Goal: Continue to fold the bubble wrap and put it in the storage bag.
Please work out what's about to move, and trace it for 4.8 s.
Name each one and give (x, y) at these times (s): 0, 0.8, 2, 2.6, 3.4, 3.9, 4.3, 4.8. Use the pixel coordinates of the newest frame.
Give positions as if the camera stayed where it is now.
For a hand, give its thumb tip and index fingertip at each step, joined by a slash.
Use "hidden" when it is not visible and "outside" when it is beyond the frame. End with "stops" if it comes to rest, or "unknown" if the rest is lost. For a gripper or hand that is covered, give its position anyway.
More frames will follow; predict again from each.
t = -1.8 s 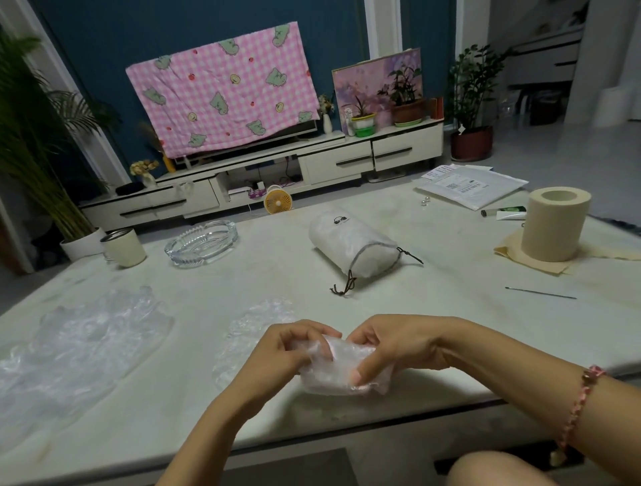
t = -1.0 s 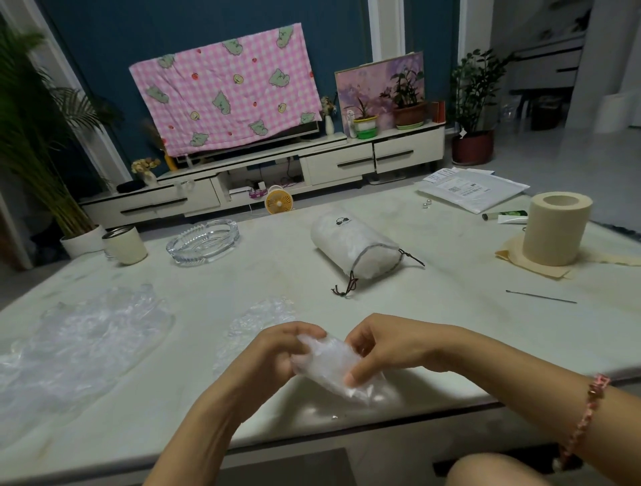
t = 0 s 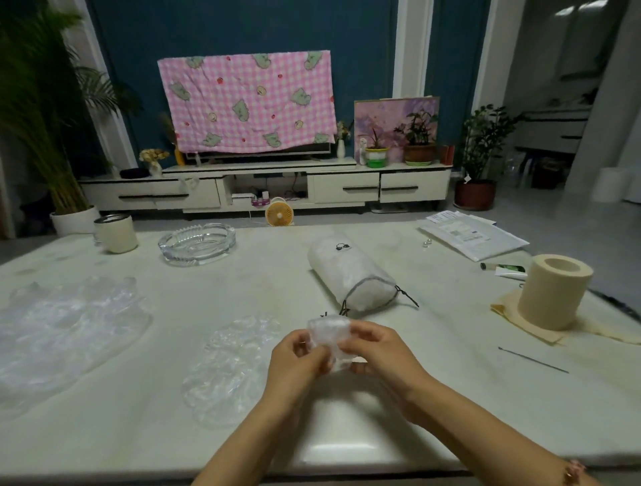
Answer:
clear plastic wrap piece: (330, 341) (375, 308) hidden hidden hidden hidden hidden hidden
clear plastic wrap piece: (232, 369) (232, 369) (232, 369) (235, 357) (225, 388) (239, 379) (244, 372) (237, 372)
white drawstring storage bag: (351, 275) (342, 265) (330, 267) (344, 274) stops
left hand: (328, 354)/(330, 344) (345, 276)/(338, 254) (333, 290)/(339, 271) (267, 351)/(259, 329) (247, 374)/(237, 342) (231, 380)/(240, 344) (266, 392)/(257, 338) (247, 383)/(229, 338)
right hand: (337, 345)/(324, 333) (380, 308)/(382, 305) (345, 283)/(352, 274) (278, 320)/(276, 312) (242, 374)/(246, 353) (306, 348)/(283, 336) (294, 369)/(298, 369) (264, 377)/(262, 338)

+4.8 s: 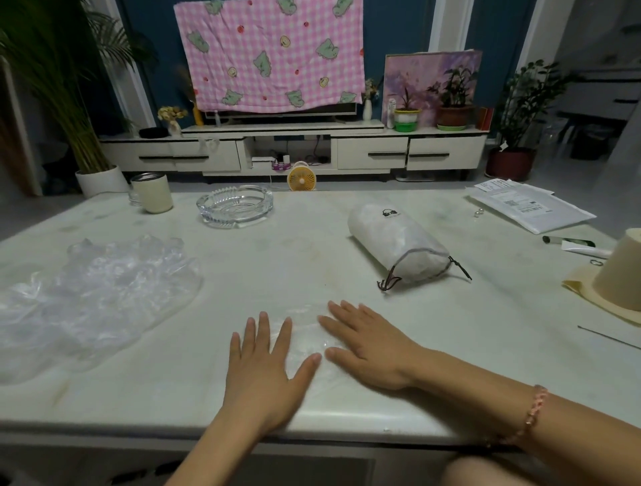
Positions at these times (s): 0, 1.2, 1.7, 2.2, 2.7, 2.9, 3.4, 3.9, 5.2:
clear plastic wrap piece: (306, 343) (297, 327) (293, 328) (325, 382) (340, 358) (337, 367) (292, 334) (283, 307) (318, 307)
left hand: (319, 354)/(286, 306) (257, 314)/(251, 335) (259, 309)/(238, 333) (229, 266)/(220, 275) (310, 305)/(314, 316) (307, 281)/(331, 308) (291, 295)/(302, 300) (299, 298)/(301, 295) (283, 310)/(307, 323)
right hand: (326, 348)/(318, 308) (322, 296)/(338, 311) (333, 297)/(317, 281) (280, 343)/(302, 339) (327, 304)/(316, 295) (339, 308)/(323, 313) (335, 328)/(290, 273) (289, 305)/(292, 320) (318, 286)/(324, 290)

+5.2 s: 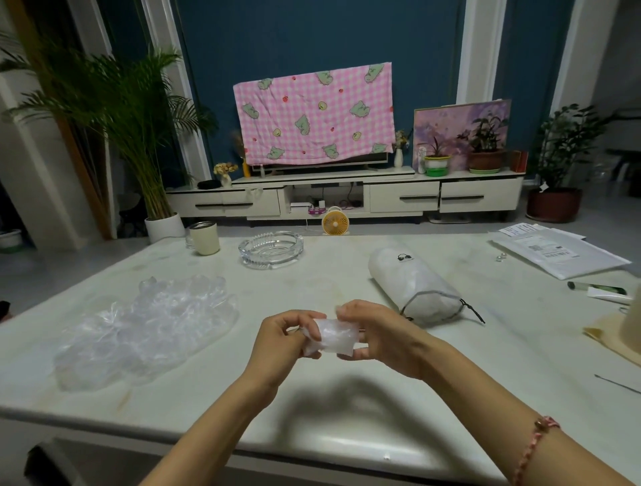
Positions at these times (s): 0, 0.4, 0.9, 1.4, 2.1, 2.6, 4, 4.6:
clear plastic wrap piece: (333, 337) (344, 347) (361, 333) (446, 319) hidden hidden hidden hidden
clear plastic wrap piece: hidden hidden hidden hidden hidden hidden (240, 311) (325, 383)
white drawstring storage bag: (414, 286) (414, 286) (414, 286) (410, 282) (363, 282) (325, 269) (327, 276) (327, 276)
left hand: (303, 337)/(319, 346) (332, 345)/(337, 335) (355, 339)/(369, 326) (419, 304)/(403, 289) (373, 306)/(367, 311) (189, 304)/(182, 281) (230, 273)/(225, 262) (280, 343)/(268, 328)
right hand: (332, 317)/(337, 321) (357, 358)/(338, 337) (360, 338)/(355, 335) (448, 313)/(457, 310) (384, 322)/(380, 284) (296, 283)/(304, 266) (281, 290)/(302, 279) (372, 347)/(376, 315)

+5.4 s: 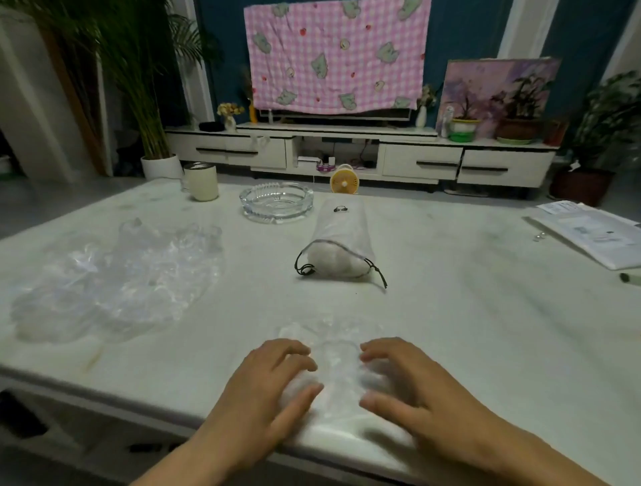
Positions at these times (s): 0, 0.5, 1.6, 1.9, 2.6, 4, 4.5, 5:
clear plastic wrap piece: (335, 366) (330, 344) (351, 372) (351, 355) (349, 357) (329, 310) (338, 331) (342, 321)
left hand: (322, 381)/(322, 365) (301, 344)/(296, 354) (318, 319)/(284, 321) (284, 269)/(280, 285) (329, 296)/(351, 299) (326, 316)/(324, 302) (325, 327)/(333, 335) (328, 316)/(331, 311)
right hand: (360, 397)/(352, 351) (359, 315)/(365, 337) (304, 334)/(299, 315) (324, 312)/(334, 317) (346, 312)/(338, 317) (333, 316)/(327, 295) (338, 332)/(333, 320) (339, 325)/(344, 328)

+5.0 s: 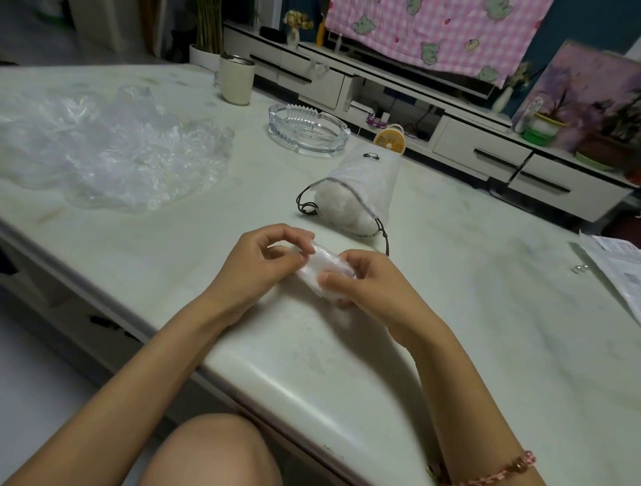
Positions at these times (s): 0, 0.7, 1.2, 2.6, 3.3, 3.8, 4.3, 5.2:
clear plastic wrap piece: (324, 271) (316, 257) (362, 241) hidden hidden hidden hidden hidden
white drawstring storage bag: (358, 190) (358, 190) (358, 190) (382, 207) (355, 176) stops
left hand: (309, 259)/(314, 253) (306, 260)/(316, 253) (327, 198)/(331, 165) (410, 256)/(393, 225) (238, 180)/(229, 158) (236, 193)/(231, 171) (366, 318)/(366, 304) (303, 322)/(303, 290)
right hand: (320, 274)/(323, 279) (316, 261)/(310, 255) (367, 243)/(370, 236) (399, 240)/(402, 217) (385, 239)/(381, 222) (378, 244)/(369, 233) (399, 236)/(385, 222) (349, 236)/(339, 226)

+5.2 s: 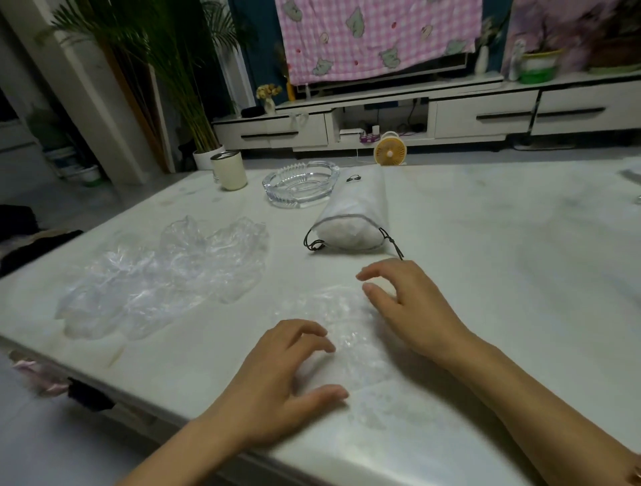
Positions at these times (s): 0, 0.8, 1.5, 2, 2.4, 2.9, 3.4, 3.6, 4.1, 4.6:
clear plastic wrap piece: (339, 339) (337, 308) (348, 312) (389, 351) (376, 326) (369, 334) (331, 292) (338, 296) (359, 294) (355, 314)
left hand: (345, 382)/(338, 347) (299, 286)/(293, 313) (303, 280)/(277, 302) (324, 255)/(314, 264) (367, 287)/(366, 289) (373, 303)/(379, 293) (330, 282)/(335, 281) (340, 283)/(346, 277) (358, 300)/(363, 283) (346, 304)/(354, 308)
right hand: (361, 277)/(350, 271) (370, 268)/(398, 302) (414, 264)/(410, 261) (356, 303)/(369, 307) (363, 286)/(355, 278) (377, 284)/(360, 277) (349, 317)/(333, 307) (346, 304)/(350, 317) (365, 294)/(378, 265) (378, 276)/(363, 295)

